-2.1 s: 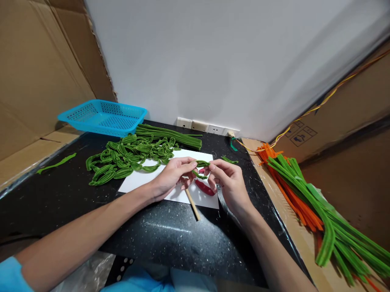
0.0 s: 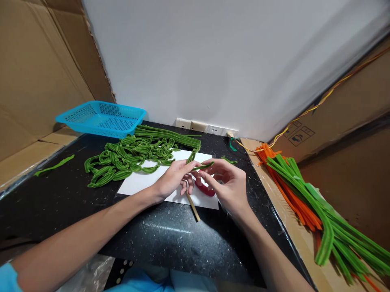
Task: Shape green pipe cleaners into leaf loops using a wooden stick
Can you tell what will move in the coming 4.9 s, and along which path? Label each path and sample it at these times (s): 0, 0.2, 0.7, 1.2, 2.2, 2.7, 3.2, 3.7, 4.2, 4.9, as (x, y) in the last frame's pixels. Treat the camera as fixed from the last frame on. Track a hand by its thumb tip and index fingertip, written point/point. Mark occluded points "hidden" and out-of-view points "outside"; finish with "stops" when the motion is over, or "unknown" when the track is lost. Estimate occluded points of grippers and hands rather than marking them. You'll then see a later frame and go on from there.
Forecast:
green pipe cleaner: (196, 165) (197, 164) (201, 160) (203, 163) (208, 167) (205, 169) (205, 171) (205, 174) stops
left hand: (200, 161)/(203, 167) (202, 163)/(203, 171) (200, 161)/(204, 167) (203, 166)/(204, 181) (209, 172)/(207, 171) (206, 167)/(203, 164) (206, 167)/(205, 169) (207, 168)/(202, 174) (207, 170)/(199, 174) (207, 171)/(199, 172)
right hand: (201, 172)/(203, 164) (204, 169)/(203, 166) (213, 161)/(212, 163) (213, 161)/(214, 159) (214, 161)/(211, 158) (213, 161)/(210, 156) (215, 165)/(210, 156) (205, 167)/(201, 166) stops

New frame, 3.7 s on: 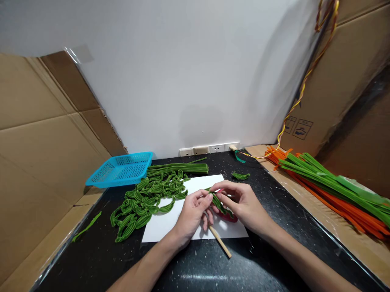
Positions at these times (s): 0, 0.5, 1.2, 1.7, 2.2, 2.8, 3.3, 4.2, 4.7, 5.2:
green pipe cleaner: (216, 201) (217, 204) (217, 203) (216, 202) (214, 199) (208, 194) (205, 191) (203, 191) (204, 191) (207, 190)
left hand: (216, 194)/(215, 201) (217, 196)/(213, 201) (217, 197)/(211, 199) (218, 198)/(212, 198) (215, 195)/(211, 200) (207, 189)/(201, 196) (205, 186)/(201, 193) (201, 186)/(198, 188) (207, 191)/(206, 186) (204, 188)/(206, 185)

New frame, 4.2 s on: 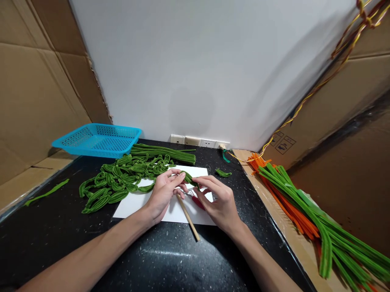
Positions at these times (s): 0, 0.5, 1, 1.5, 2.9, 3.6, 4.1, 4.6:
left hand: (189, 173)/(185, 174) (194, 179)/(193, 175) (192, 176)/(193, 173) (190, 174)/(188, 170) (195, 179)/(189, 177) (201, 185)/(197, 191) (198, 184)/(197, 190) (194, 179)/(188, 188)
right hand: (197, 189)/(190, 181) (199, 186)/(195, 178) (201, 180)/(198, 178) (200, 182)/(199, 177) (195, 187)/(194, 190) (199, 187)/(196, 187) (198, 181)/(199, 188) (194, 187)/(195, 190)

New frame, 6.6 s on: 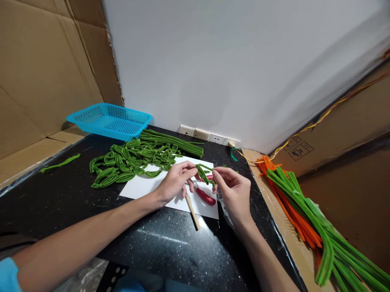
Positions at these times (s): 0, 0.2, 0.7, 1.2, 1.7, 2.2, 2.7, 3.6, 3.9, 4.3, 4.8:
left hand: (202, 169)/(199, 173) (206, 174)/(199, 174) (204, 172)/(195, 172) (202, 169)/(194, 168) (203, 172)/(196, 169) (201, 175)/(203, 172) (201, 173)/(198, 159) (208, 186)/(206, 183) (208, 182)/(204, 182) (206, 178)/(203, 177) (206, 184)/(202, 180)
right hand: (212, 172)/(211, 171) (211, 173)/(210, 171) (207, 175)/(200, 178) (205, 177)/(201, 175) (204, 178)/(203, 176) (207, 174)/(202, 175) (209, 174)/(204, 166) (207, 175)/(207, 169) (204, 177)/(203, 169) (205, 177)/(200, 169) (202, 180)/(205, 178)

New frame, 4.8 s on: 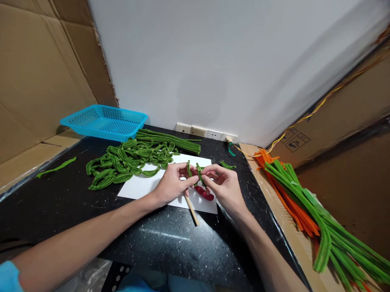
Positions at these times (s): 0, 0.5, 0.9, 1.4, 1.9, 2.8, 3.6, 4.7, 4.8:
green pipe cleaner: (197, 173) (196, 172) (197, 174) (196, 173) (196, 170) (197, 174) (198, 172) (194, 165) (196, 168)
left hand: (203, 180)/(199, 176) (207, 181)/(198, 174) (202, 176)/(195, 171) (199, 172)/(193, 164) (200, 171)/(194, 159) (202, 181)/(199, 171) (203, 175)/(197, 175) (197, 172)/(194, 163) (197, 173)/(195, 165)
right hand: (199, 176)/(201, 174) (199, 176)/(200, 171) (200, 175)/(202, 170) (200, 173)/(201, 172) (199, 175)/(203, 173) (205, 170)/(206, 172) (198, 177)/(199, 166) (208, 179)/(193, 162) (208, 178)/(194, 163)

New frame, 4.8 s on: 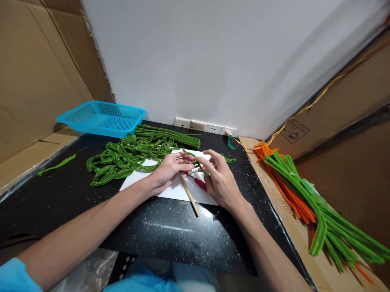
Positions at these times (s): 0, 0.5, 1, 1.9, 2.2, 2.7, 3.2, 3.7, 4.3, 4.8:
green pipe cleaner: (196, 161) (187, 169) (193, 166) (202, 170) (202, 169) (198, 172) (196, 170) (199, 170) (199, 171) (205, 162)
left hand: (197, 167)/(195, 159) (202, 170)/(202, 169) (201, 166)/(198, 167) (205, 172)/(196, 173) (203, 172)/(199, 171) (201, 172)/(201, 172) (198, 168)/(196, 171) (200, 173)/(197, 174) (194, 176)/(203, 175) (200, 163)/(196, 170)
right hand: (209, 172)/(194, 157) (206, 172)/(192, 165) (199, 174)/(194, 173) (204, 166)/(206, 166) (205, 165)/(207, 164) (203, 166)/(205, 164) (200, 176)/(193, 164) (204, 175)/(195, 170) (195, 164)/(203, 179) (208, 164)/(208, 174)

